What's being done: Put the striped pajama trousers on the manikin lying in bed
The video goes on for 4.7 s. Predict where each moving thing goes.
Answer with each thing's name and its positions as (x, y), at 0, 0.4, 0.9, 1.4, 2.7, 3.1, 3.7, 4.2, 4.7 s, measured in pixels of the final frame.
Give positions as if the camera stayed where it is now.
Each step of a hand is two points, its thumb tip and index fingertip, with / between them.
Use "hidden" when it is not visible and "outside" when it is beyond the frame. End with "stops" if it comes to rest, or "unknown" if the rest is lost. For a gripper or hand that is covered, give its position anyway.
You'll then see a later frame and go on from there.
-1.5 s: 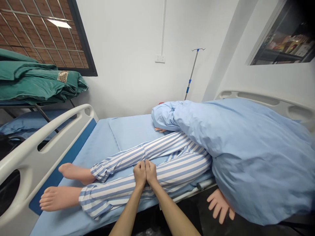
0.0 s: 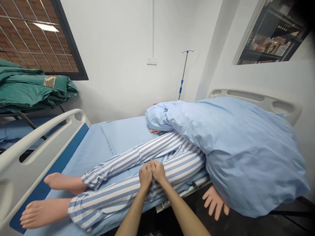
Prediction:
left hand: (150, 164)/(152, 169) (152, 157)/(152, 164) (155, 161)/(156, 168) (156, 161)/(156, 168) (164, 158)/(164, 165) (169, 157)/(170, 164) (170, 158)/(170, 165) (175, 152)/(175, 159) (175, 153)/(176, 160)
right hand: (153, 159)/(151, 167) (156, 159)/(153, 165) (157, 159)/(155, 165) (159, 159)/(158, 165) (169, 155)/(167, 162) (172, 153)/(171, 160) (174, 153)/(173, 159) (179, 152)/(177, 158) (178, 149)/(177, 156)

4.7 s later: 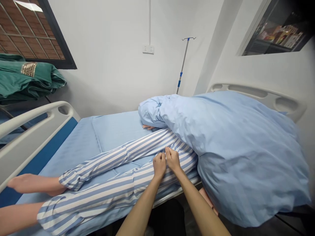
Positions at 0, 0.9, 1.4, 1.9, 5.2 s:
manikin's right leg in striped pajamas: (120, 155) (120, 155) (120, 155) (120, 155) (88, 107)
left hand: (163, 154)/(165, 161) (168, 152)/(169, 159) (169, 152)/(170, 159) (172, 148)/(173, 156) unknown
right hand: (167, 150)/(165, 157) (171, 150)/(170, 156) (172, 148)/(171, 155) (175, 148)/(174, 154) (14, 43)/(37, 40)

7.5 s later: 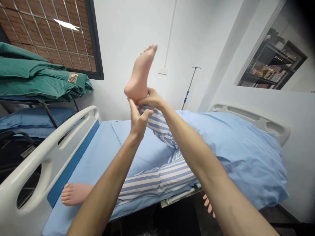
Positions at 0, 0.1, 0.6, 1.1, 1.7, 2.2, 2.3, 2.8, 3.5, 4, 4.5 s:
manikin's right leg in striped pajamas: (157, 122) (149, 126) (137, 153) (138, 151) (166, 122) (146, 135) (139, 143) (137, 157) (144, 163) stops
manikin's left leg in striped pajamas: (153, 182) (153, 182) (153, 182) (153, 182) (153, 182) (153, 182) (153, 182) (153, 182) (152, 179) (177, 144) (165, 148)
left hand: (151, 110)/(136, 94) (142, 116)/(128, 101) (104, 164)/(102, 165) unknown
right hand: (139, 103)/(137, 98) (131, 110)/(129, 104) (103, 165)/(104, 159) (103, 165)/(104, 159) (153, 95)/(149, 93) (117, 123)/(119, 117) (102, 148)/(107, 138) (105, 173)/(103, 167) (92, 203)/(96, 184) (148, 99)/(146, 92) (128, 115)/(130, 102)

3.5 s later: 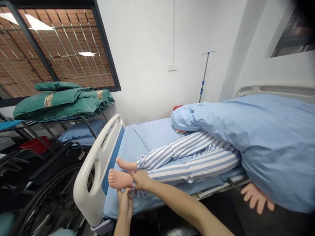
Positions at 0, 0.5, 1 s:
manikin's left leg in striped pajamas: (180, 172) (200, 136) (187, 141)
right hand: (133, 190)/(132, 176) (166, 98)/(162, 93) (151, 115)/(150, 103)

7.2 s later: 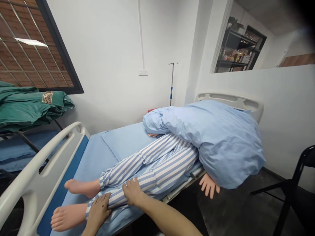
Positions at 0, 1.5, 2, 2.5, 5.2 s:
manikin's right leg in striped pajamas: (136, 161) (137, 159) (138, 159) (137, 156) (151, 125)
left hand: (108, 209)/(112, 194) (108, 180)/(112, 167) (115, 177)/(117, 164) (105, 175)/(110, 164) unknown
right hand: (127, 203)/(125, 185) (121, 208)/(120, 189) (115, 210)/(118, 191) (138, 164)/(138, 164) (158, 125)/(154, 124)

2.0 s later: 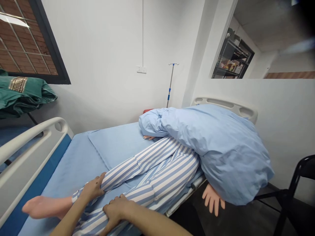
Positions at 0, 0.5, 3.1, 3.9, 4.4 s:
manikin's right leg in striped pajamas: (131, 167) (131, 163) (150, 127) (144, 131) (135, 159)
left hand: (100, 190)/(104, 174) (87, 189)/(94, 173) unknown
right hand: outside/(103, 213) (132, 175)/(131, 174) (159, 127)/(155, 126) (153, 134)/(151, 133) (142, 159)/(140, 159)

